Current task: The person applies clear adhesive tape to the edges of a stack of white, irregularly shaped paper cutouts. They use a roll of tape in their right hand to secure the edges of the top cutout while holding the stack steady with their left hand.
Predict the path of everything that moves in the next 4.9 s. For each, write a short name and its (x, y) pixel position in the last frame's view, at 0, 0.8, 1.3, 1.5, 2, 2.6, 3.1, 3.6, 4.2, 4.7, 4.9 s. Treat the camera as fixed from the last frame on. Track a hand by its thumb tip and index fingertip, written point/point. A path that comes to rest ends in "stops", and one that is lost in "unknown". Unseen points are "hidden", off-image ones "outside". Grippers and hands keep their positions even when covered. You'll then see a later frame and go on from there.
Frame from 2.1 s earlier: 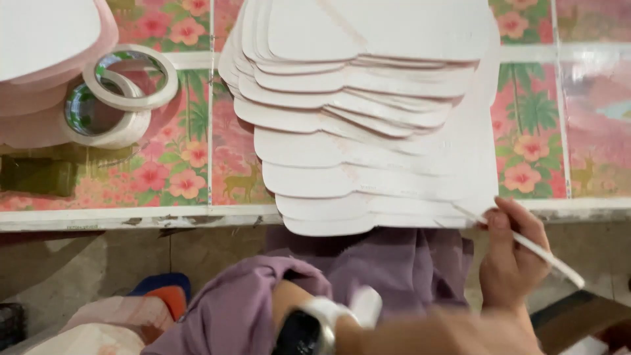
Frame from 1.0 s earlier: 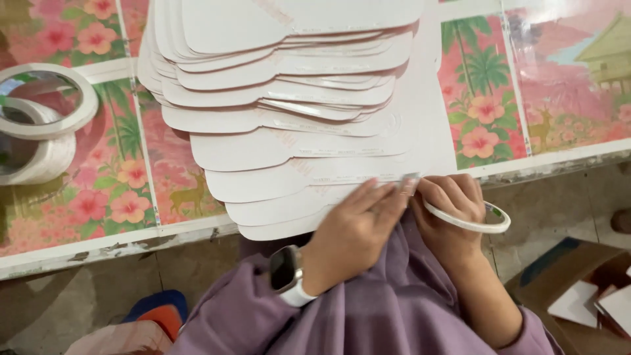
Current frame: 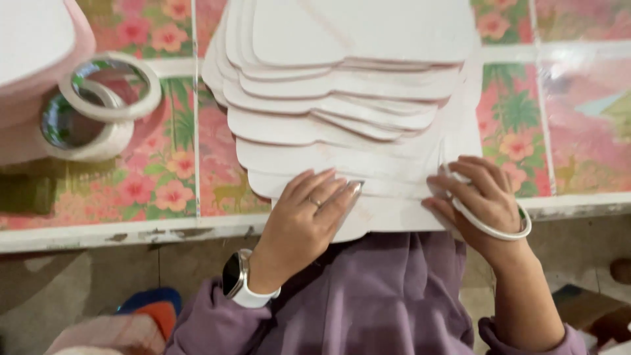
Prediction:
thin white tape roll: (490, 214) (455, 234) (444, 227) (481, 228) (510, 247) (473, 251) (502, 257) (497, 239) (488, 249) (508, 255) (510, 250)
small metal blade: (357, 184) (364, 137) (357, 176) (357, 177) (417, 195) (376, 221) (423, 220) (401, 157) (377, 213) (405, 219) (466, 209)
stack of white paper cutouts: (347, 110) (347, 113) (349, 118) (349, 118) (348, 120) (348, 126) (348, 126) (355, 119) (354, 125) stops
left hand: (350, 203)/(358, 187) (347, 158)/(367, 145) (339, 209)/(358, 185) (332, 203)/(356, 181) (425, 237)/(420, 200) (359, 240)/(378, 226) (402, 243)/(422, 227) (380, 182)/(408, 166) (365, 232)/(379, 217) (389, 238)/(408, 223) (441, 236)/(465, 218)
right hand: (425, 199)/(433, 182) (400, 213)/(403, 193) (393, 190)/(394, 173) (436, 186)/(439, 185) (464, 206)/(464, 194) (422, 226)/(421, 210) (450, 216)/(458, 217) (466, 228)/(453, 196) (436, 228)/(435, 210) (456, 214)/(466, 211) (459, 215)/(461, 219)

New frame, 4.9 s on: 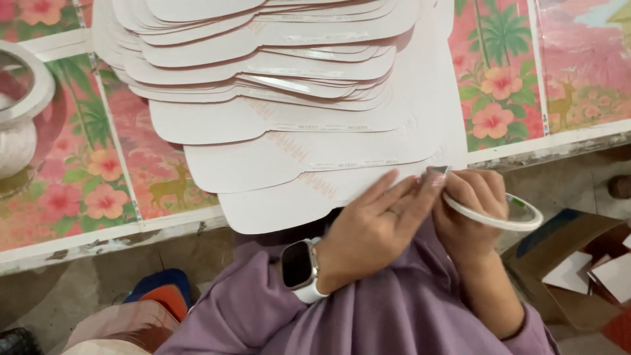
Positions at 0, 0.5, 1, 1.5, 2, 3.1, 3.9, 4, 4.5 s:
thin white tape roll: (493, 209) (489, 211) (469, 214) (491, 212) (474, 211) (510, 211) (493, 206) (492, 205) (488, 192)
small metal blade: (437, 174) (373, 157) (324, 199) (370, 194) (349, 132) (342, 195) (372, 187) (413, 174) (379, 144)
stack of white paper cutouts: (284, 91) (289, 79) (282, 82) (282, 82) (288, 81) (285, 81) (285, 81) (285, 81) (289, 66)
left hand: (410, 207)/(435, 185) (362, 187)/(369, 157) (303, 217)/(324, 199) (348, 218)/(372, 197) (346, 155)/(361, 140) (322, 214)/(338, 201) (353, 219)/(374, 196) (388, 214)/(415, 186) (363, 171)/(381, 149)
right hand: (436, 175)/(438, 180) (437, 185)/(439, 160) (415, 191)/(410, 174) (432, 172)/(443, 165) (440, 196)/(437, 157) (446, 187)/(447, 175) (430, 168)/(438, 165) (432, 170)/(438, 169) (432, 173)/(427, 145)

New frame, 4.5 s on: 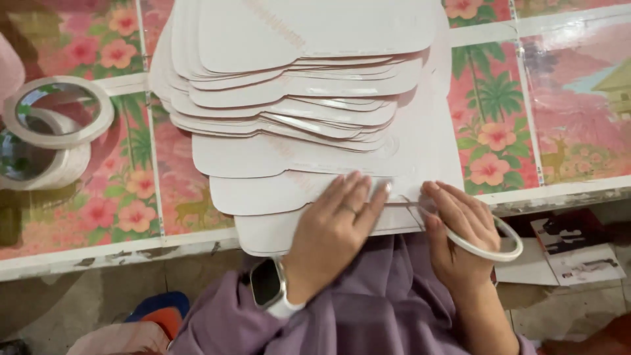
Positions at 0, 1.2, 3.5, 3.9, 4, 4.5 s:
thin white tape roll: (483, 236) (492, 244) hidden hidden (479, 262) (501, 253)
small metal blade: (385, 184) (435, 211) hidden hidden hidden (344, 220)
stack of white paper cutouts: (311, 113) (304, 99) stops
left hand: (370, 207)/(387, 189) (407, 246)/(429, 222) (347, 175)/(363, 181) (399, 241)/(406, 207) (384, 248)/(397, 217) (328, 241)/(346, 221)
right hand: (432, 214)/(428, 189) (435, 210)/(438, 206) unknown

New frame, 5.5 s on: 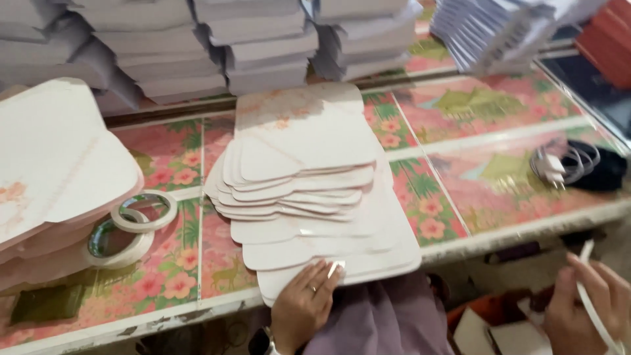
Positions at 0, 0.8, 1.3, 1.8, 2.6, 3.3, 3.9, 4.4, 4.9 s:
thin white tape roll: (597, 318) (456, 276) (439, 274) (412, 278) (442, 278) (436, 267) (409, 270) (431, 267) (431, 253)
small metal blade: (337, 266) (339, 275) (339, 269) (329, 261) (363, 260) (360, 245) (339, 260) (380, 242) (351, 230)
left hand: (328, 289)/(340, 268) (335, 288)/(340, 279) (334, 283)/(340, 267) (329, 283)/(327, 264) (355, 282)/(365, 265) (374, 280)/(365, 244) (323, 281)/(336, 265) (368, 273)/(379, 248) (356, 255)/(352, 232)
right hand: (575, 264)/(570, 259) (427, 258)/(423, 250) (414, 252)/(414, 240) (375, 267)/(372, 247) (396, 254)/(400, 256) (399, 256)/(399, 240) (371, 260)/(369, 247) (390, 251)/(391, 248) (395, 240)/(391, 228)

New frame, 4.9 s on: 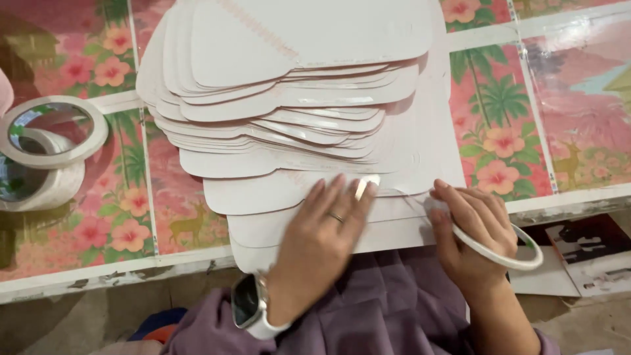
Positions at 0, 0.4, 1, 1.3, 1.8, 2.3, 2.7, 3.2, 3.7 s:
thin white tape roll: (497, 245) (506, 260) (493, 252) (460, 247) (490, 244) (480, 234) (477, 256) (470, 254) (408, 228)
small metal blade: (370, 182) (355, 194) (333, 198) (347, 219) (403, 207) (350, 169) (368, 200) (354, 92) (303, 181)
stack of white paper cutouts: (306, 123) (287, 133) (287, 133) (287, 133) (287, 133) (301, 128) (297, 130) (299, 123) (284, 137)
left hand: (372, 221)/(370, 187) (356, 239)/(352, 198) (332, 240)/(335, 209) (312, 249)/(339, 223) (381, 246)/(401, 213) (334, 195)/(352, 167) (357, 237)/(364, 197) (358, 158)/(351, 93) (288, 223)/(293, 190)
right hand: (439, 210)/(435, 188) (456, 207)/(453, 196) (437, 224)/(430, 208) (403, 216)/(406, 190) (428, 200)/(430, 202) (431, 202)/(428, 174) (429, 204)/(427, 199) (420, 204)/(419, 194) (359, 191)/(352, 180)

